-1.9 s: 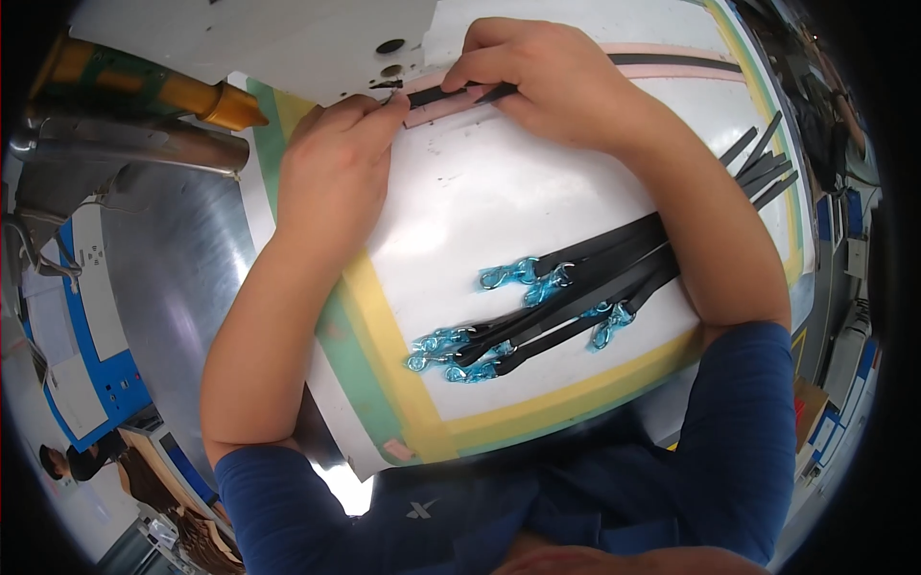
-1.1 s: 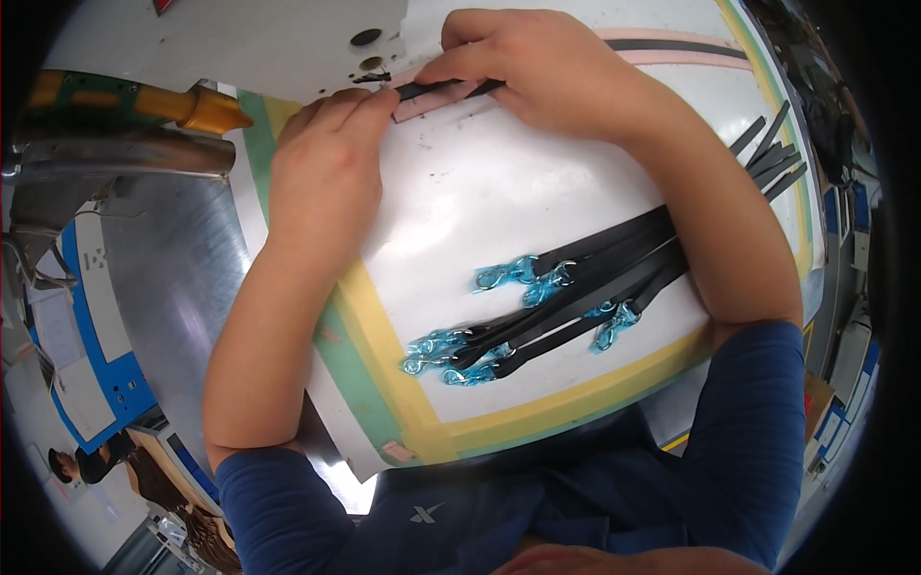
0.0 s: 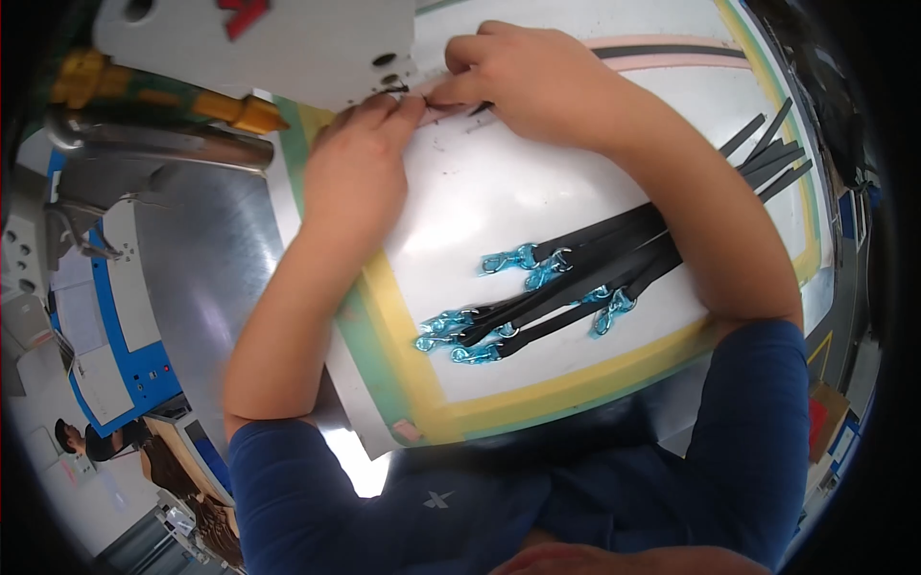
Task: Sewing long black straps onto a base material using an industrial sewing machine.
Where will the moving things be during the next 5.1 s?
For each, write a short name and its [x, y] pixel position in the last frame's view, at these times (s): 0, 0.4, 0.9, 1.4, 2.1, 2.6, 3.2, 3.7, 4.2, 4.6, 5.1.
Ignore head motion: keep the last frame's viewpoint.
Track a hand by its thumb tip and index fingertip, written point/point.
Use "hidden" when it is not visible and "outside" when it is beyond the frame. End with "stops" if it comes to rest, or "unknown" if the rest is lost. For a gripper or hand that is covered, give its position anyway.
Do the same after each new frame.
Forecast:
black strap with blue clasp: [612, 52] [626, 51] [533, 64] [587, 52] [586, 51] [578, 59] [572, 55] [571, 55] [562, 55] stops
small black thread snips: [481, 108] [459, 65] hidden hidden hidden [498, 120] [479, 128] [471, 128] stops
left hand: [388, 141]/[411, 102] [389, 151]/[417, 106] [384, 146]/[411, 100] [374, 147]/[404, 100] [399, 132]/[415, 86] [416, 157]/[405, 116] [425, 156]/[414, 124] [432, 165]/[404, 109] stops
right hand: [496, 90]/[442, 91] [455, 84]/[474, 59] [564, 54]/[579, 19] [723, 52]/[747, 37] [753, 68]/[747, 55] [490, 122]/[475, 90] [488, 126]/[474, 106] [476, 128]/[459, 100] [481, 127]/[459, 100] [482, 122]/[470, 111] [477, 124]/[467, 109]

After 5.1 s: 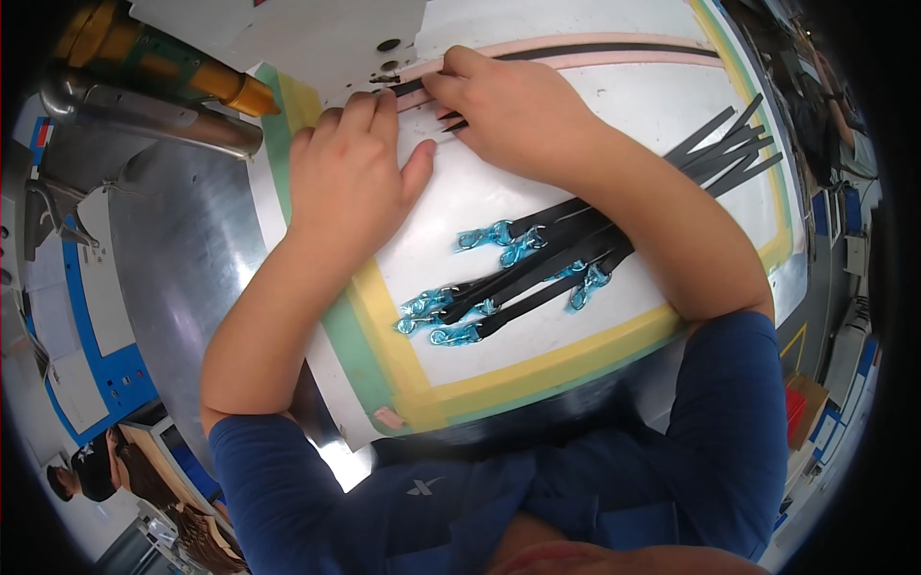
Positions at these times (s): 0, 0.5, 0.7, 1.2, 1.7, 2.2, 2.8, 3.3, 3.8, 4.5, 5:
black strap with blue clasp: [540, 52] [539, 52] [548, 51] [477, 64] [493, 59] [529, 50] [543, 46] [548, 45] [546, 46] [509, 53] [510, 53]
small black thread snips: [455, 122] [451, 118] [453, 115] [514, 92] [527, 86] [580, 74] [611, 71] [662, 67] [672, 69] [685, 70] [675, 69]
left hand: [418, 149]/[388, 95] [421, 145]/[388, 95] [428, 143]/[401, 93] [428, 139]/[403, 93] [451, 131]/[413, 88] [467, 126]/[427, 77] [523, 124]/[463, 67] [550, 119]/[487, 62] [586, 119]/[525, 56] [625, 116]/[564, 54] [644, 114]/[594, 52]
right hand: [462, 113]/[452, 99] [460, 115]/[449, 98] [461, 116]/[447, 92] [517, 94]/[493, 69] [538, 91]/[509, 65] [590, 79]/[565, 54] [617, 75]/[592, 48] [666, 70]/[644, 46] [674, 72]/[653, 48] [688, 73]/[667, 52] [679, 72]/[658, 50]

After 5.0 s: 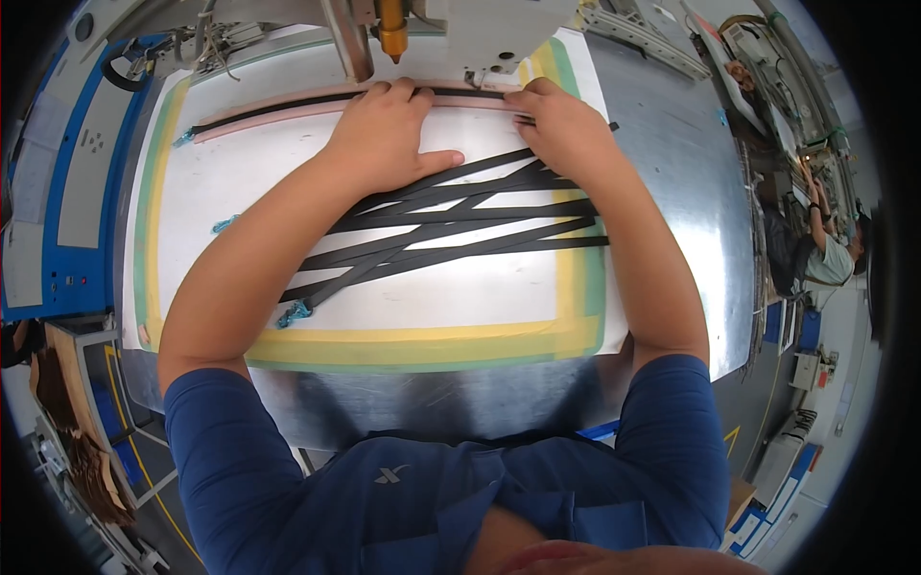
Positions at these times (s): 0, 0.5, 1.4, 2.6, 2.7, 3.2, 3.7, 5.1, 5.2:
black strap with blue clasp: [331, 98] [328, 99] [376, 96] [379, 91] [371, 92] [360, 96] [344, 96] [299, 106] [298, 106]
bunch of black straps with blue clasps: [410, 231] [410, 231] [410, 231] [410, 231] [410, 231] [410, 231] [392, 247] [289, 254] [289, 254]
small black thread snips: [527, 119] [529, 130] [549, 122] [560, 120] [558, 119] [570, 140] hidden [320, 116] [317, 121]
left hand: [452, 158]/[424, 98] [478, 159]/[451, 98] [265, 153]/[251, 116] [292, 140]/[269, 104] [284, 135]/[251, 114] [271, 145]/[251, 121] [240, 165]/[242, 124] [258, 159]/[252, 112] [262, 160]/[255, 112]
right hand: [527, 122]/[514, 99] [528, 132]/[516, 114] [545, 131]/[543, 101] [555, 121]/[553, 103] [552, 121]/[550, 103] [537, 157]/[543, 115] [433, 265]/[446, 207] [315, 122]/[320, 104] [314, 124]/[316, 107]

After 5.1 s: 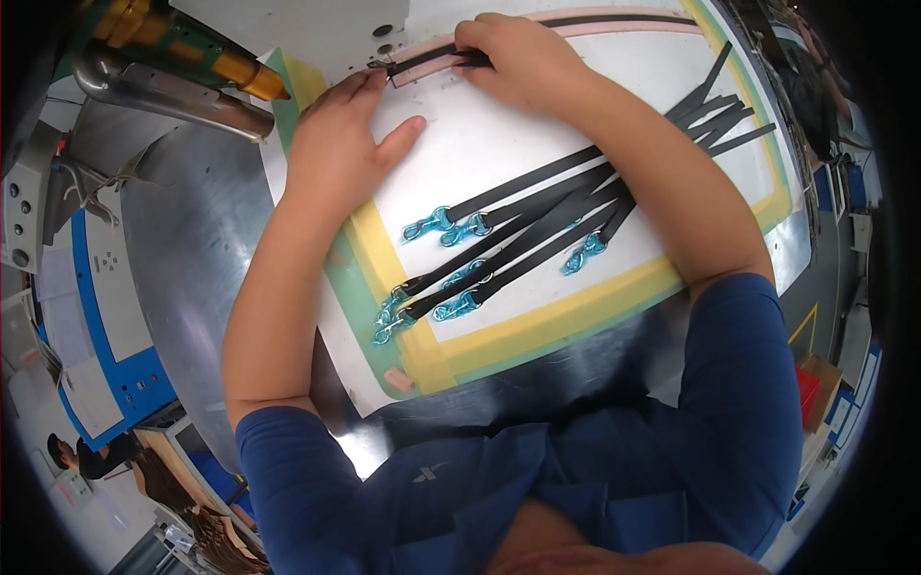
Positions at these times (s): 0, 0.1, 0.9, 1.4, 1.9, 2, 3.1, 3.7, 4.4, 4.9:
black strap with blue clasp: [446, 52] [445, 52] [434, 57] [433, 55] [431, 55] [432, 55] [498, 36] [515, 30] [521, 31] [527, 27]
small black thread snips: [473, 60] [472, 66] [475, 64] [478, 65] [476, 67] [475, 67] [535, 44] [553, 46] [590, 44] [609, 39]
left hand: [413, 123]/[375, 73] [418, 124]/[377, 74] [421, 126]/[377, 74] [419, 124]/[378, 73] [430, 115]/[378, 71] [431, 115]/[379, 72] [423, 111]/[393, 71] [479, 102]/[423, 61] [534, 87]/[478, 47] [559, 77]/[504, 38]
right hand: [472, 67]/[465, 48] [472, 70]/[464, 51] [476, 60]/[450, 54] [475, 62]/[450, 54] [476, 65]/[449, 57] [475, 67]/[449, 59] [559, 44]/[520, 34] [580, 47]/[534, 35] [610, 44]/[567, 29] [630, 40]/[588, 26]

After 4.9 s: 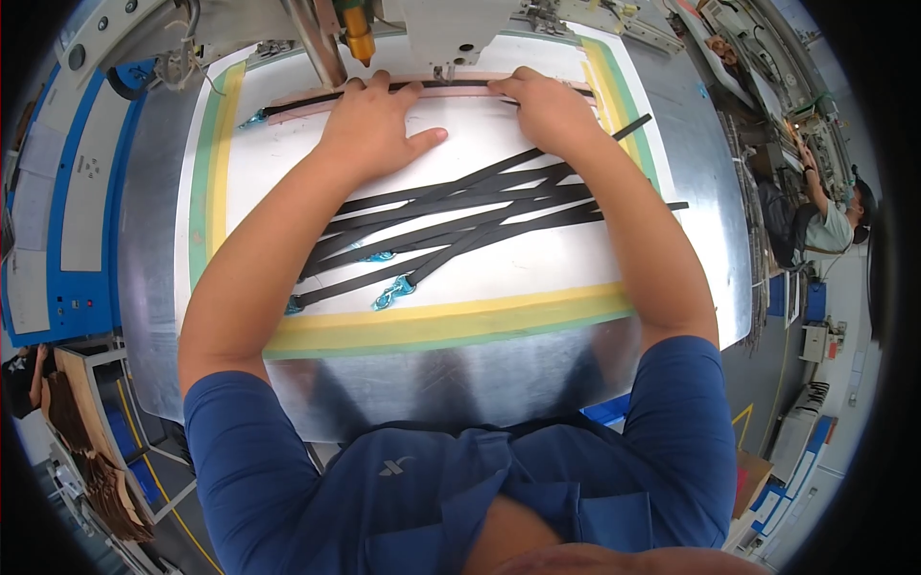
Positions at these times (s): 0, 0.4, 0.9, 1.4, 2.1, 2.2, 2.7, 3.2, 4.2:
black strap with blue clasp: [427, 83] [438, 86] [366, 92] [385, 90] [396, 86] [382, 89] [356, 96] [363, 92] [377, 189]
small black thread snips: [511, 102] [535, 104] [543, 106] [558, 110] [566, 131] [570, 133] [565, 131] [567, 125] [533, 124]
left hand: [436, 131]/[406, 91] [454, 130]/[424, 91] [479, 129]/[446, 89] [504, 129]/[467, 90] [503, 131]/[478, 92] [457, 125]/[434, 94] [226, 108]/[212, 112] [190, 132]/[192, 165] [194, 287]/[216, 310]
right hand: [530, 105]/[494, 89] [557, 107]/[523, 92] [562, 111]/[525, 93] [576, 111]/[544, 93] [576, 133]/[553, 110] [576, 134]/[555, 114] [573, 136]/[553, 113] [569, 136]/[559, 111] [524, 137]/[522, 120]

